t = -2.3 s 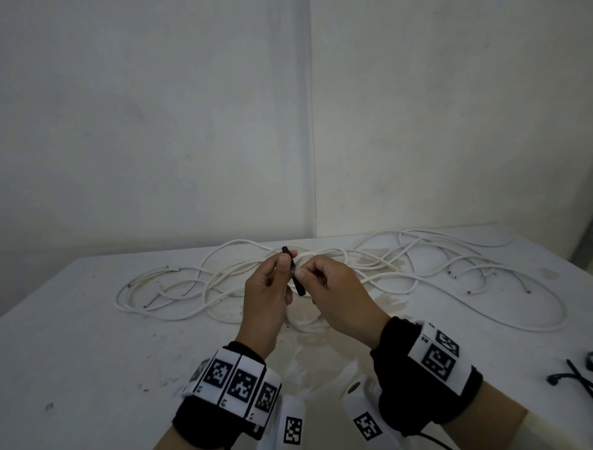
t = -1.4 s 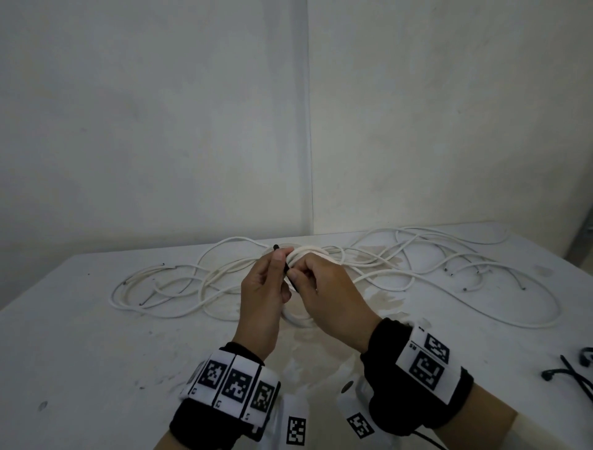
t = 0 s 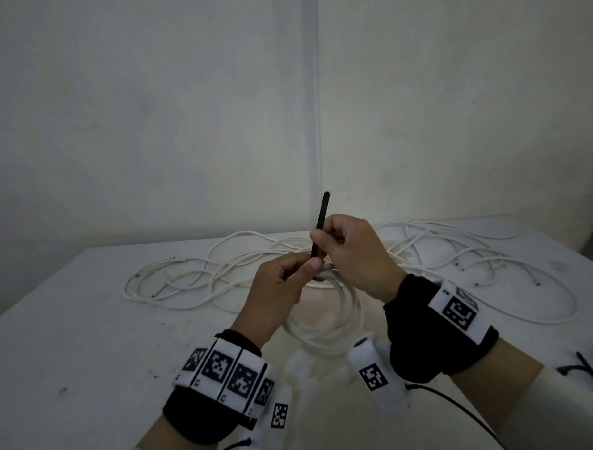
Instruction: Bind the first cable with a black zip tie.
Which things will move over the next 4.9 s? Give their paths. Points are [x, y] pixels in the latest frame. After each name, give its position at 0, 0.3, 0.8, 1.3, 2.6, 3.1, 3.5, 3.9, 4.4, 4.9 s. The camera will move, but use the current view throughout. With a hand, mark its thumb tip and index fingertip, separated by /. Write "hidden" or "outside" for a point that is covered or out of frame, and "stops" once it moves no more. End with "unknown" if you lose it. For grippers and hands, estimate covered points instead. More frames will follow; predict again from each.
coiled white cable: [322, 311] [327, 310] [319, 291] [320, 289] [319, 275] [315, 277] [319, 281] [314, 294] [318, 289] [302, 293]
black zip tie: [320, 225] [324, 221] [289, 236] [314, 234] [313, 230] [316, 237] [319, 243] [315, 253] [313, 258] [290, 259]
left hand: [317, 256]/[328, 260] [321, 255]/[334, 261] [295, 249]/[306, 250] [303, 245]/[314, 251] [334, 327]/[293, 234] [324, 321]/[297, 239] [327, 324]/[294, 237] [294, 271]/[302, 270] [300, 266]/[297, 290] [272, 257]/[289, 283]
right hand: [308, 229]/[321, 244] [315, 225]/[321, 237] [334, 244]/[328, 261] [358, 227]/[349, 240] [335, 253]/[328, 266] [337, 243]/[321, 258] [340, 246]/[325, 262] [335, 251]/[330, 270] [333, 242]/[331, 260] [321, 249]/[311, 278]

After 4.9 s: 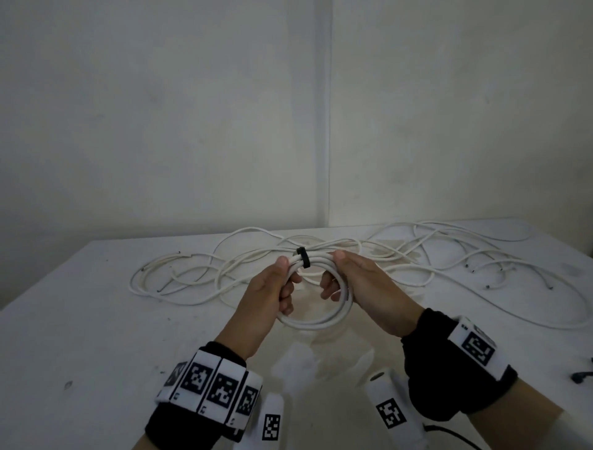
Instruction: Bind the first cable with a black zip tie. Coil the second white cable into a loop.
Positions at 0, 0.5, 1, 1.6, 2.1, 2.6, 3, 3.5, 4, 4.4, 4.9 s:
coiled white cable: [315, 291] [293, 291] [250, 289] [177, 303] [74, 303] [75, 326] [86, 322] [66, 328] stops
black zip tie: [304, 257] [281, 257] [243, 259] [182, 273] [90, 277] [84, 298] stops
long white cable: hidden hidden hidden hidden [182, 283] [182, 283] [212, 272] [200, 267] [226, 212] [286, 181] [310, 151]
left hand: [283, 254]/[300, 282] [261, 261]/[284, 273] [225, 279]/[236, 267] [160, 283]/[172, 279] [57, 275]/[76, 277] [58, 308]/[65, 308] [85, 287]/[93, 272] [176, 297]/[194, 282] [192, 242]/[185, 259] [221, 220]/[209, 239] [216, 200]/[232, 211]
right hand: [334, 248]/[323, 276] [316, 249]/[314, 272] [281, 255]/[265, 253] [206, 286]/[208, 271] [199, 266]/[206, 269] [224, 270]/[229, 269] [244, 283]/[244, 276] [242, 272]/[239, 272] [302, 213]/[301, 220] [382, 192]/[370, 193] [392, 195]/[384, 173]

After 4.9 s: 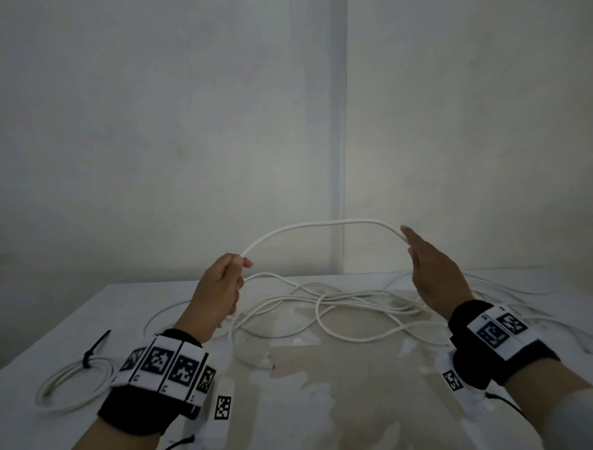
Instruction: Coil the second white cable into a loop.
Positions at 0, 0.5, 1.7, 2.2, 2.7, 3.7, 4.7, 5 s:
long white cable: [334, 223] [297, 277] [317, 297] [319, 303] [317, 307] [319, 297] [323, 298] [325, 295]
left hand: [237, 256]/[252, 267] [246, 241]/[263, 243] [306, 262]/[315, 278] [301, 268]/[307, 285] [298, 268]/[302, 285] [300, 285]/[295, 284] [295, 277]/[296, 302] [296, 274]/[308, 292]
right hand: [409, 251]/[400, 229] [352, 317]/[341, 303] [323, 254]/[322, 272] [319, 254]/[316, 272] [316, 258]/[321, 285] [332, 252]/[330, 278] [338, 260]/[339, 281] [340, 257]/[341, 278]

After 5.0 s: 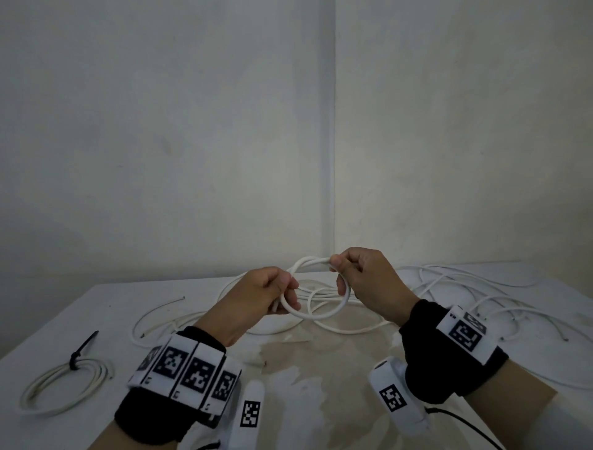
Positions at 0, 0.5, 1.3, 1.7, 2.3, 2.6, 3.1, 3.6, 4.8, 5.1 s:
long white cable: [314, 288] [312, 290] [283, 267] [258, 257] [270, 263] [290, 281] [308, 311] [314, 307] [318, 295] [322, 296]
left hand: [286, 270]/[298, 287] [286, 270]/[298, 283] [244, 258]/[260, 271] [206, 259]/[223, 268] [242, 253]/[259, 261] [274, 278]/[287, 291] [290, 282]/[305, 297] [296, 280]/[305, 294] [300, 280]/[305, 277] [289, 270]/[313, 273]
right hand: [331, 252]/[331, 273] [331, 258]/[331, 278] [344, 271]/[350, 287] [385, 236]/[380, 235] [306, 318]/[310, 326] [283, 308]/[280, 308] [303, 269]/[308, 275] [307, 263]/[316, 272] [328, 257]/[335, 269] [333, 257]/[342, 270]

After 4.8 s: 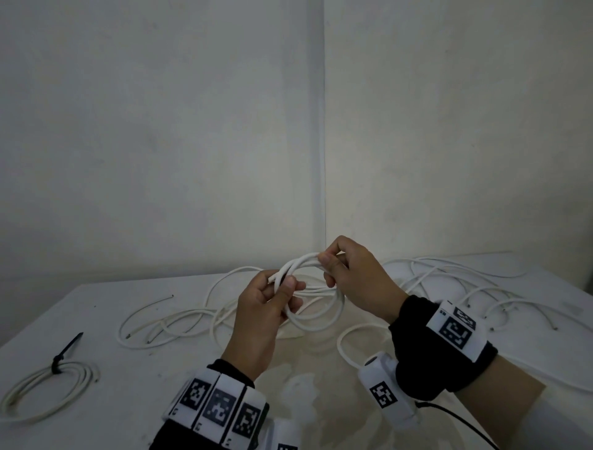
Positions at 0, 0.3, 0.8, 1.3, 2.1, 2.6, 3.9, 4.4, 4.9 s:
long white cable: [309, 291] [313, 292] [316, 294] [310, 300] [285, 301] [255, 278] [301, 314] [288, 302] [281, 296]
left hand: [290, 277]/[296, 272] [278, 266]/[303, 269] [287, 274]/[313, 276] [287, 276]/[301, 278] [260, 281]/[284, 281] [226, 258]/[244, 256] [285, 284]/[285, 299] [268, 271]/[281, 280] [257, 268]/[270, 275]
right hand: [318, 252]/[326, 264] [324, 252]/[333, 264] [329, 254]/[337, 267] [324, 262]/[331, 274] [346, 252]/[349, 262] [335, 300]/[316, 274] [293, 285]/[303, 284] [322, 258]/[316, 266] [317, 265]/[313, 267]

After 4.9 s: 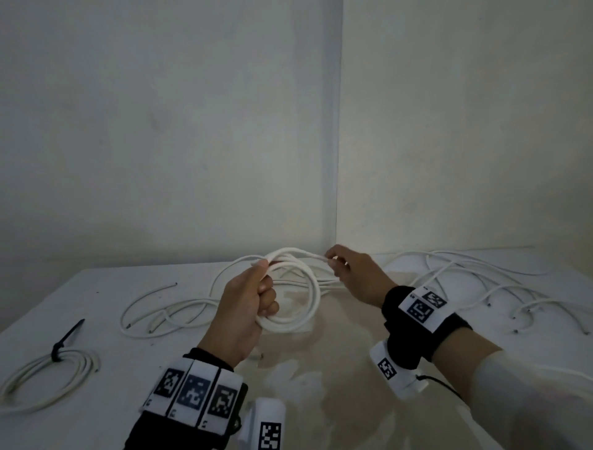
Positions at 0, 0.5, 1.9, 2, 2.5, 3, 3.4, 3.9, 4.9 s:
long white cable: [289, 290] [252, 271] [309, 328] [306, 312] [311, 289] [316, 290] [326, 324] [335, 326] [257, 261]
left hand: [264, 260]/[278, 269] [223, 249]/[231, 263] [298, 282]/[299, 300] [290, 274]/[293, 292] [281, 260]/[293, 274] [291, 262]/[300, 290] [298, 260]/[317, 304] [311, 276]/[322, 311] [226, 243]/[236, 260]
right hand: [328, 258]/[324, 260] [311, 311]/[304, 299] [304, 269]/[323, 279] [317, 257]/[322, 267] [331, 252]/[326, 282] [327, 252]/[330, 277] [317, 282]/[316, 294] [320, 277]/[319, 289] [363, 276]/[356, 272]

